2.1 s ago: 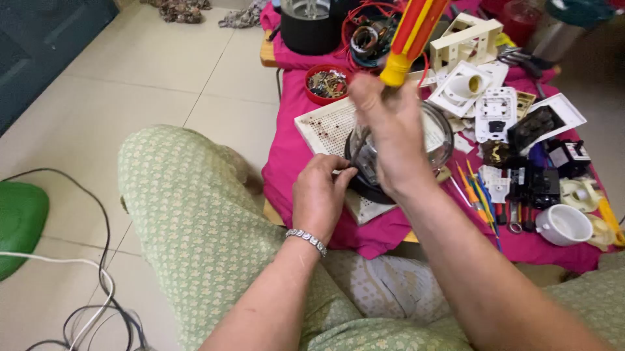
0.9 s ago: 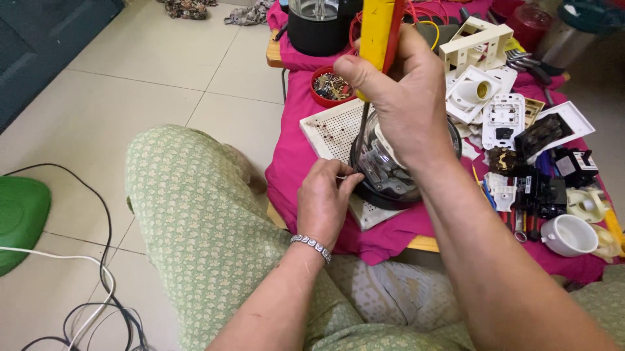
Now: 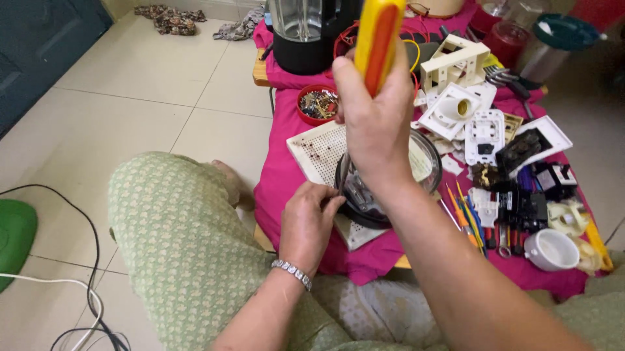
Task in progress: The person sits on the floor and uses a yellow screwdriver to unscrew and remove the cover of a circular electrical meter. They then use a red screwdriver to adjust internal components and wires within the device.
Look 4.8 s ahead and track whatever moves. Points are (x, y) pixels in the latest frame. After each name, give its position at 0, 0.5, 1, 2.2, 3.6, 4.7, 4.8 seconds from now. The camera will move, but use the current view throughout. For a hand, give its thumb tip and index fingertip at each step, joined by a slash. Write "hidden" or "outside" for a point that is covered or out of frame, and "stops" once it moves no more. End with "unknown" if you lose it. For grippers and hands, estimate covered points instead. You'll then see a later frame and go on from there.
yellow and red screwdriver: (366, 88) (338, 93) (323, 97) (354, 90) (347, 108) (369, 83) (354, 87)
right hand: (344, 66)/(354, 51) (302, 90)/(317, 96) (284, 84)/(314, 34) (330, 86)/(351, 19) (334, 126)/(319, 61) (339, 33)/(356, 31) (325, 46)/(331, 35)

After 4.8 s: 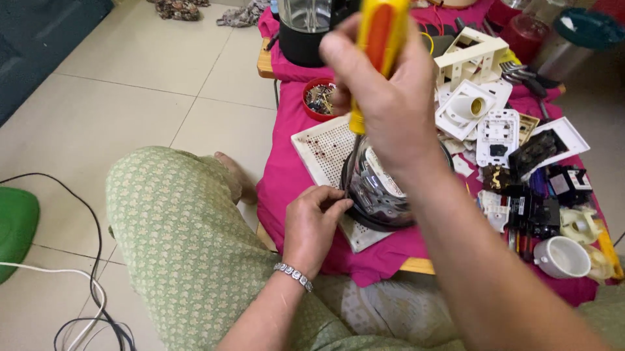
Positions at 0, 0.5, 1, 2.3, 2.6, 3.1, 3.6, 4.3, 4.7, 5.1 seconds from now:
yellow and red screwdriver: (366, 93) (364, 103) (359, 116) (394, 100) (376, 106) (349, 115) (408, 99) (505, 189) (462, 195) (462, 195)
left hand: (347, 205)/(341, 198) (345, 208)/(343, 202) (345, 205)/(341, 203) (344, 208)/(343, 199) (344, 206)/(341, 198) (348, 207)/(340, 191) (345, 205)/(335, 188) (345, 200)/(338, 178) stops
right hand: (336, 48)/(343, 35) (321, 72)/(325, 76) (321, 116)/(289, 52) (366, 56)/(373, 59) (339, 67)/(353, 65) (310, 100)/(333, 72) (384, 41)/(401, 40) (499, 138)/(501, 138) (445, 151)/(448, 149) (440, 150)/(443, 150)

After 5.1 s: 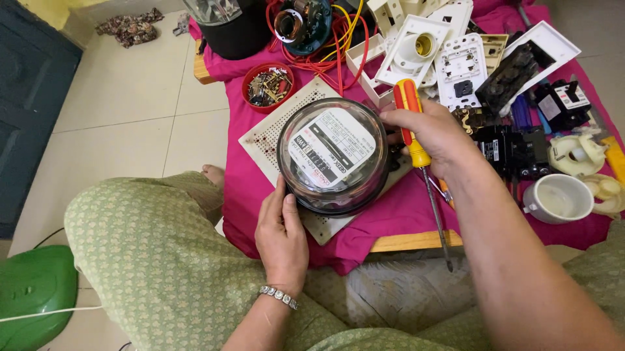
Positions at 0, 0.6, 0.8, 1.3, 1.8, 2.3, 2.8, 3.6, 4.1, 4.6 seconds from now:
yellow and red screwdriver: (419, 156) (424, 155) (428, 154) (423, 153) (422, 157) (422, 156) (423, 158) (407, 139) stops
right hand: (379, 114)/(388, 111) (388, 111)/(396, 112) (396, 113)/(401, 112) (393, 108)/(391, 100) (396, 115)/(387, 114) (394, 111)/(385, 114) (392, 118)/(390, 110) (390, 121)/(408, 94) (379, 115)/(374, 109) (379, 120)/(373, 115)

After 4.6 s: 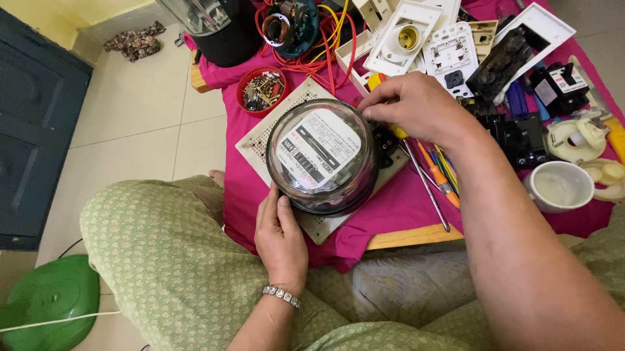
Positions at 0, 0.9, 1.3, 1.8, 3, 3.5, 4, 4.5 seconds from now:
round glass-covered electric meter: (321, 155) (321, 156) (320, 154) (322, 154) (321, 156) (321, 159) (333, 148) (325, 149)
left hand: (284, 201)/(277, 182) (282, 201)/(276, 186) (282, 195)/(275, 184) (261, 200)/(275, 192) (283, 215)/(285, 209) (285, 216)/(277, 197) (293, 206)/(288, 195) (291, 202)/(293, 194)
right hand: (370, 115)/(364, 110) (378, 120)/(362, 120) (377, 119)/(366, 108) (367, 113)/(365, 114) (365, 115)/(365, 114) (360, 102)/(362, 108) (395, 107)/(397, 104) (395, 122)/(384, 112)

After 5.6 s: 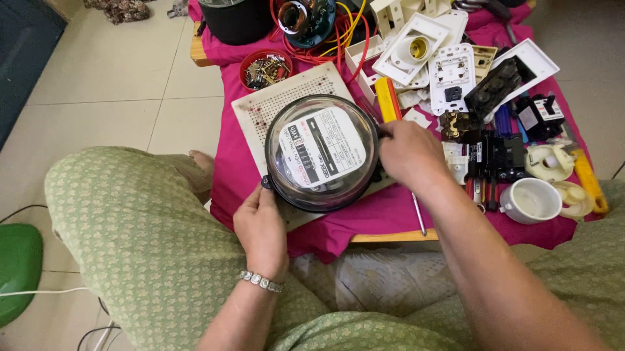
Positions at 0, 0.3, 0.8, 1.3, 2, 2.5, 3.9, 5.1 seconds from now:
yellow and red screwdriver: (397, 139) (397, 139) (397, 139) (416, 160) (417, 131) (408, 136) (418, 144) (418, 144)
round glass-covered electric meter: (321, 153) (318, 158) (315, 155) (314, 153) (306, 149) (305, 148) (315, 155) (305, 155)
white perforated board: (312, 144) (318, 151) (319, 149) (319, 149) (319, 149) (319, 149) (317, 154) (317, 158)
left hand: (269, 190)/(272, 179) (257, 181)/(265, 174) (258, 180)/(265, 175) (259, 177)/(267, 172) (255, 175)/(259, 171) (256, 174)/(261, 170) (250, 176)/(258, 168) (247, 162)/(259, 160)
right hand: (388, 147)/(381, 139) (391, 165)/(384, 159) (415, 152)/(404, 142) (409, 149)/(428, 129) (411, 135)/(412, 116) (402, 139)/(405, 125) (384, 156)/(387, 164) (372, 165)/(382, 188)

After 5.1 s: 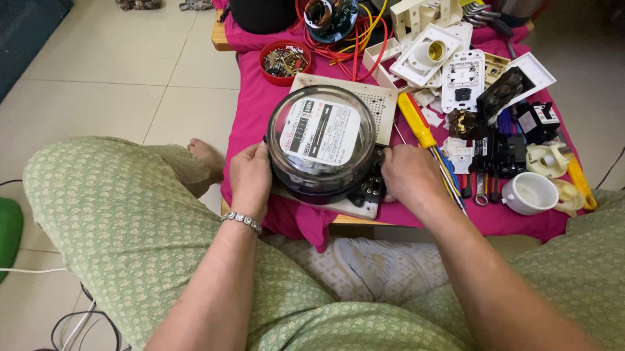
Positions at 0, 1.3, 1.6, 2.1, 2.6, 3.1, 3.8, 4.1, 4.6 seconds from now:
round glass-covered electric meter: (321, 142) (308, 138) (308, 136) (308, 135) (307, 137) (309, 137) (313, 137) (310, 136) (311, 143)
small metal screw: hidden hidden hidden hidden (376, 137) (389, 137) (398, 169) (401, 172) hidden
left hand: (266, 145)/(275, 146) (261, 129)/(264, 124) (260, 130)/(263, 123) (261, 131)/(263, 124) (261, 133)/(263, 126) (260, 131)/(262, 126) (264, 130)/(265, 126) (265, 129)/(265, 125) (252, 112)/(268, 103)
right hand: (385, 156)/(392, 180) (384, 158)/(374, 144) (391, 156)/(378, 142) (376, 161)/(370, 148) (385, 122)/(382, 113) (398, 128)/(392, 116) (401, 162)/(401, 156) (400, 147)/(395, 138) (375, 138)/(364, 132)

